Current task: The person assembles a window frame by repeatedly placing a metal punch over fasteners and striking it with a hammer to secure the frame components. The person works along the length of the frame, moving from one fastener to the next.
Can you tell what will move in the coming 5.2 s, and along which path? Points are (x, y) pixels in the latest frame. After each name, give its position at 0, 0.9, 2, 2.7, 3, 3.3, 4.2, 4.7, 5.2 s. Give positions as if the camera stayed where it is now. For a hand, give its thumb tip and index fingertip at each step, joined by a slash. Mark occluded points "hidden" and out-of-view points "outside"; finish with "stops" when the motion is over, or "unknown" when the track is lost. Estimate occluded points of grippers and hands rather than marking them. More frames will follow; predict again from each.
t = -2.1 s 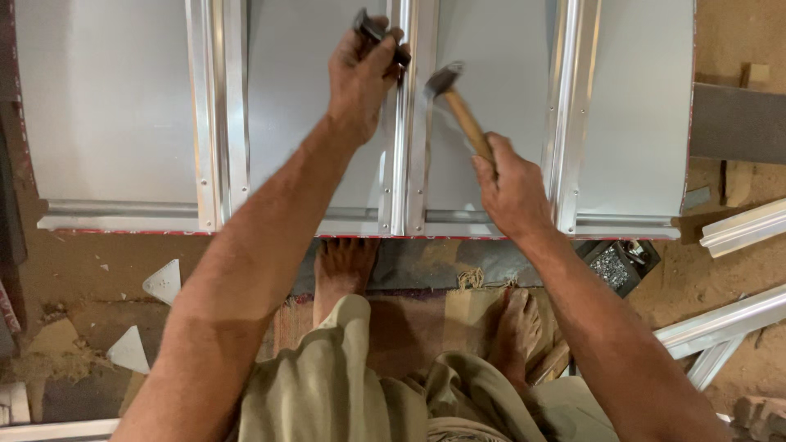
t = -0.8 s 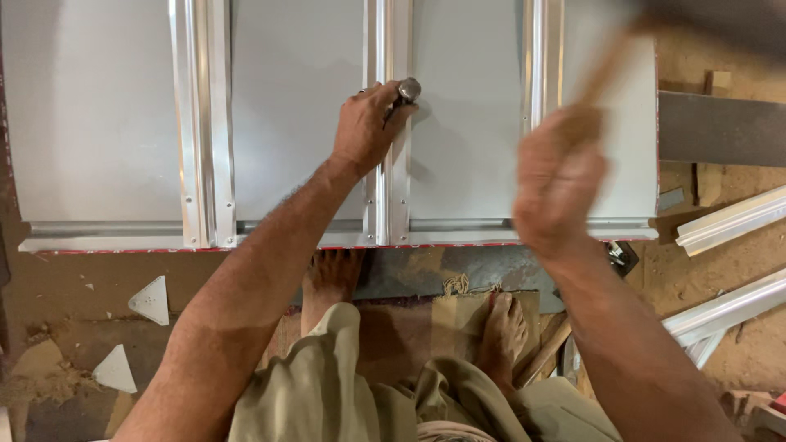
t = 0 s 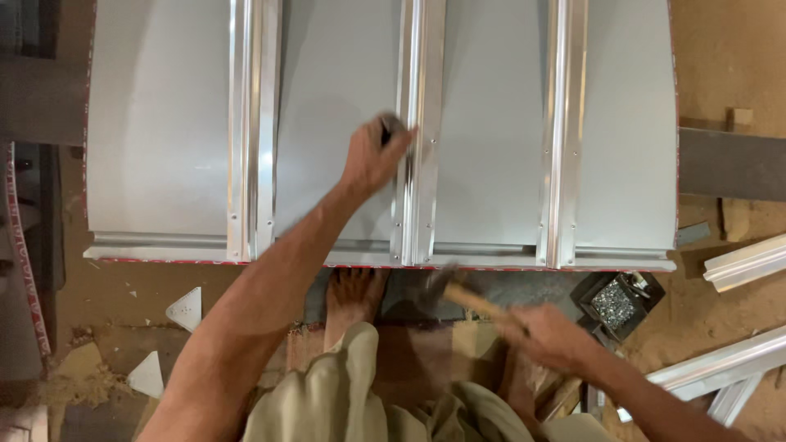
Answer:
wooden-handled hammer: (473, 302) (446, 319) (467, 325) (455, 171) (445, 157) (505, 106) (670, 98) (454, 296) (459, 350)
steel punch: (388, 129) (349, 197) hidden hidden (342, 204) (396, 107) (402, 110) (359, 118) (250, 244)
ribbed sheet-metal panel with red edges: (381, 129) (350, 118) (363, 154) (379, 150) (379, 150) (379, 150) (379, 150) (379, 150) (393, 123)
left hand: (413, 141)/(400, 147) (311, 164)/(316, 176) (341, 252)/(345, 257) (349, 249)/(347, 253) (361, 203)/(358, 216) (402, 121)/(400, 109) (412, 121)/(403, 115) (376, 133)/(368, 131) (249, 251)/(257, 213)
right hand: (503, 323)/(491, 315) (416, 220)/(412, 232) (484, 341)/(500, 331) (478, 203)/(489, 203) (466, 188)/(479, 190) (514, 152)/(520, 164) (628, 123)/(601, 135) (462, 320)/(474, 336) (510, 253)/(509, 270)

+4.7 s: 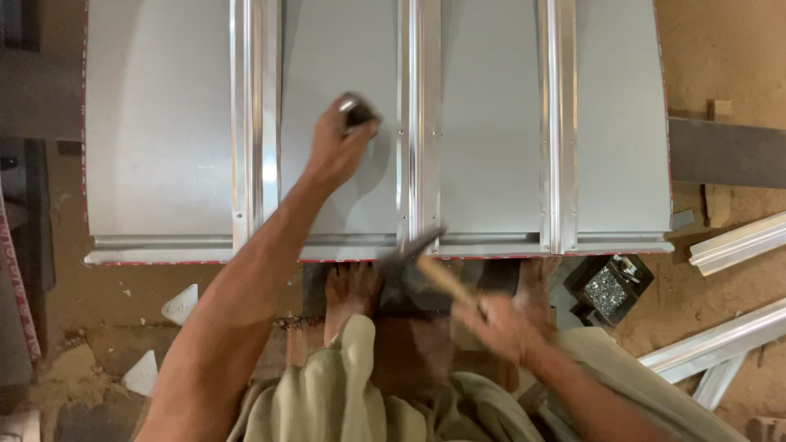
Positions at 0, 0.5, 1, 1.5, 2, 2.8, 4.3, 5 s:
wooden-handled hammer: (450, 285) (455, 338) (455, 338) (455, 338) (455, 338) (447, 326) (452, 64) (599, 77)
steel punch: (355, 113) (248, 239) (353, 233) (371, 148) (382, 156) (360, 254) (357, 115) (367, 121)
ribbed sheet-metal panel with red edges: (378, 125) (390, 116) (439, 125) (424, 83) (407, 87) (402, 160) (421, 126) (421, 126)
left hand: (371, 127)/(363, 126) (246, 247)/(253, 208) (328, 228)/(341, 215) (309, 109)/(333, 94) (321, 114)/(326, 120) (341, 255)/(343, 250) (371, 122)/(367, 111) (376, 125)/(371, 114)
right hand: (458, 309)/(469, 324) (502, 244)/(501, 260) (442, 292)/(438, 290) (408, 171)/(407, 176) (362, 102)/(370, 99) (468, 346)/(465, 325) (478, 113)/(477, 114) (523, 147)/(494, 163)

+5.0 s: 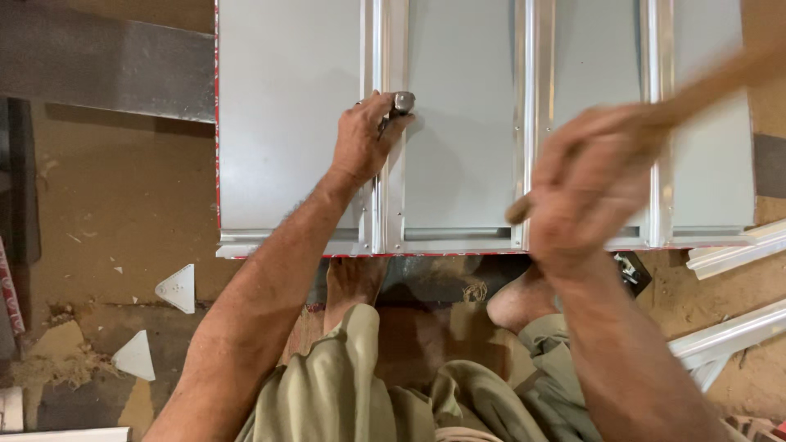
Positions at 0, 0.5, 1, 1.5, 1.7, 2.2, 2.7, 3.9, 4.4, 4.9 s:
wooden-handled hammer: (700, 92) (716, 148) (714, 141) (461, 307) (451, 322) (468, 330) (468, 330) (445, 298) (407, 139) (486, 82)
steel punch: (397, 109) (389, 100) (353, 72) (366, 122) (370, 238) (392, 221) (451, 174) (362, 244) (358, 242) (372, 105)
ribbed sheet-metal panel with red edges: (484, 123) (484, 123) (484, 123) (484, 123) (484, 123) (474, 134) (517, 90) (472, 134) stops
left hand: (406, 114)/(402, 103) (399, 104)/(395, 95) (360, 67)/(368, 68) (390, 133)/(374, 135) (376, 257)/(359, 230) (343, 215)/(368, 211) (380, 126)/(381, 154) (340, 244)/(340, 243) (366, 247)/(348, 241) (378, 111)/(371, 102)
right hand: (585, 150)/(543, 163) (630, 173)/(592, 160) (609, 176)/(582, 167) (471, 326)/(486, 340) (478, 325)/(479, 327) (419, 283)/(424, 284) (401, 143)/(407, 138) (456, 312)/(470, 294) (429, 172)/(436, 154) (497, 134)/(506, 123)

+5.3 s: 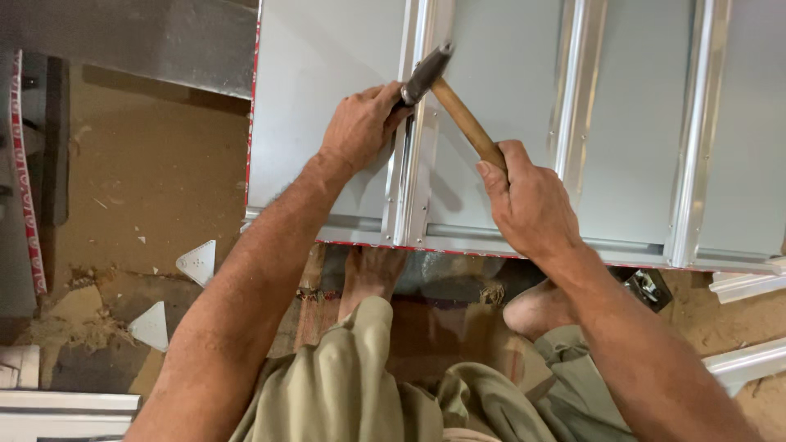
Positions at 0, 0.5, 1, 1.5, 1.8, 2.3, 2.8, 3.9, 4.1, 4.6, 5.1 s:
wooden-handled hammer: (464, 120) outside (619, 301) (505, 354) (505, 354) (505, 354) (505, 354) (659, 265) (696, 190) (736, 177) (723, 189)
steel punch: (403, 101) (402, 85) (386, 156) (272, 227) (201, 201) (378, 175) (757, 121) (480, 307) (539, 203) (614, 115) (620, 132)
ribbed sheet-metal panel with red edges: (522, 129) (522, 129) (522, 129) (497, 117) (458, 104) (471, 117) (643, 87) (409, 138) stops
left hand: (408, 107)/(403, 94) (408, 97)/(395, 91) (398, 175)/(383, 155) (262, 250)/(265, 218) (255, 228)/(208, 228) (468, 282)/(509, 271) (695, 207)/(774, 157) (481, 307)/(489, 287) (553, 186)/(541, 197) (622, 133)/(623, 123) (626, 140)/(625, 126)
right hand: (483, 164)/(493, 162) outside/(761, 140) (635, 339)/(653, 337) (516, 335)/(508, 336) (522, 333)/(517, 327) (554, 311)/(547, 305) (639, 137)/(640, 134) (670, 308)/(665, 301) (679, 232)/(682, 228) (719, 228)/(709, 238) (707, 242)/(700, 255)

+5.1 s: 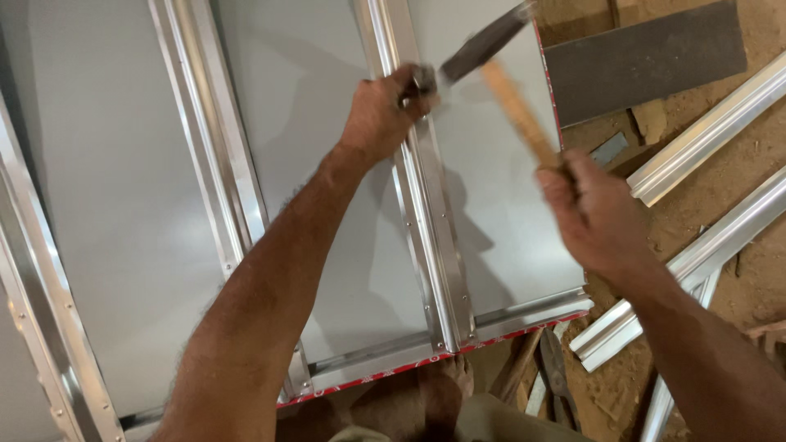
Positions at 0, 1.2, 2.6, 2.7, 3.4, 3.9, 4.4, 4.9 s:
wooden-handled hammer: (521, 117) hidden (420, 317) (429, 326) (464, 55) (448, 54) outside outside
steel punch: (418, 86) hidden hidden hidden hidden (369, 14) (400, 11) (390, 22)
ribbed sheet-metal panel with red edges: (258, 190) (258, 190) (255, 151) (257, 149) (277, 146) stops
left hand: (426, 94)/(422, 75) (362, 360)/(365, 330) (351, 289)/(368, 262) (347, 287)/(365, 260) (395, 276)/(401, 248) (384, 14)/(379, 7) (415, 18)/(406, 12) (400, 24)/(388, 16)
right hand: (549, 177)/(555, 191) (354, 298)/(363, 303) (455, 331)/(460, 320) (472, 330)/(474, 317) (493, 81)/(502, 88) (476, 77)/(485, 88) (544, 18)/(543, 36) (511, 30)/(507, 51)

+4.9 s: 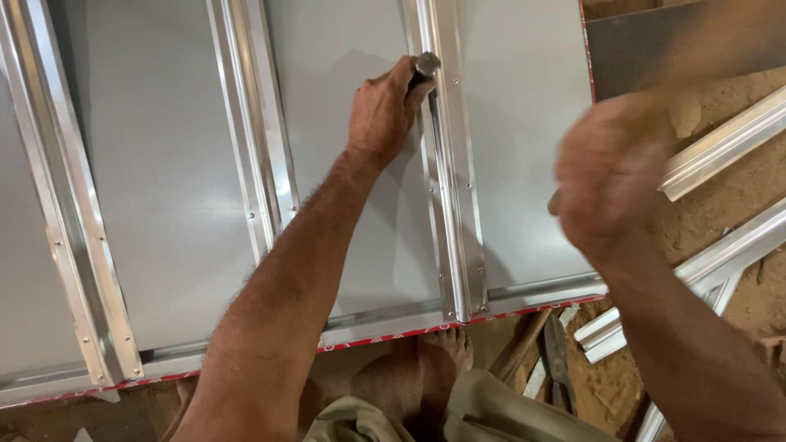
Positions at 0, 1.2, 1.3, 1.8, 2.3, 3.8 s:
wooden-handled hammer: (694, 61) (402, 355) (402, 355) (402, 355) (402, 355) (318, 134)
steel punch: (421, 72) (270, 366) (293, 368) outside hidden (179, 109)
ribbed sheet-metal panel with red edges: (276, 178) (268, 165) (289, 166) (274, 186) (98, 165) (218, 198)
left hand: (432, 77)/(419, 65) (250, 367)/(263, 331) (259, 379)/(281, 337) outside/(241, 421) unknown
right hand: (570, 131)/(559, 144) (422, 391)/(442, 393) (425, 372)/(444, 374) (406, 308)/(418, 311) (206, 195)/(239, 192) (303, 191)/(324, 185)

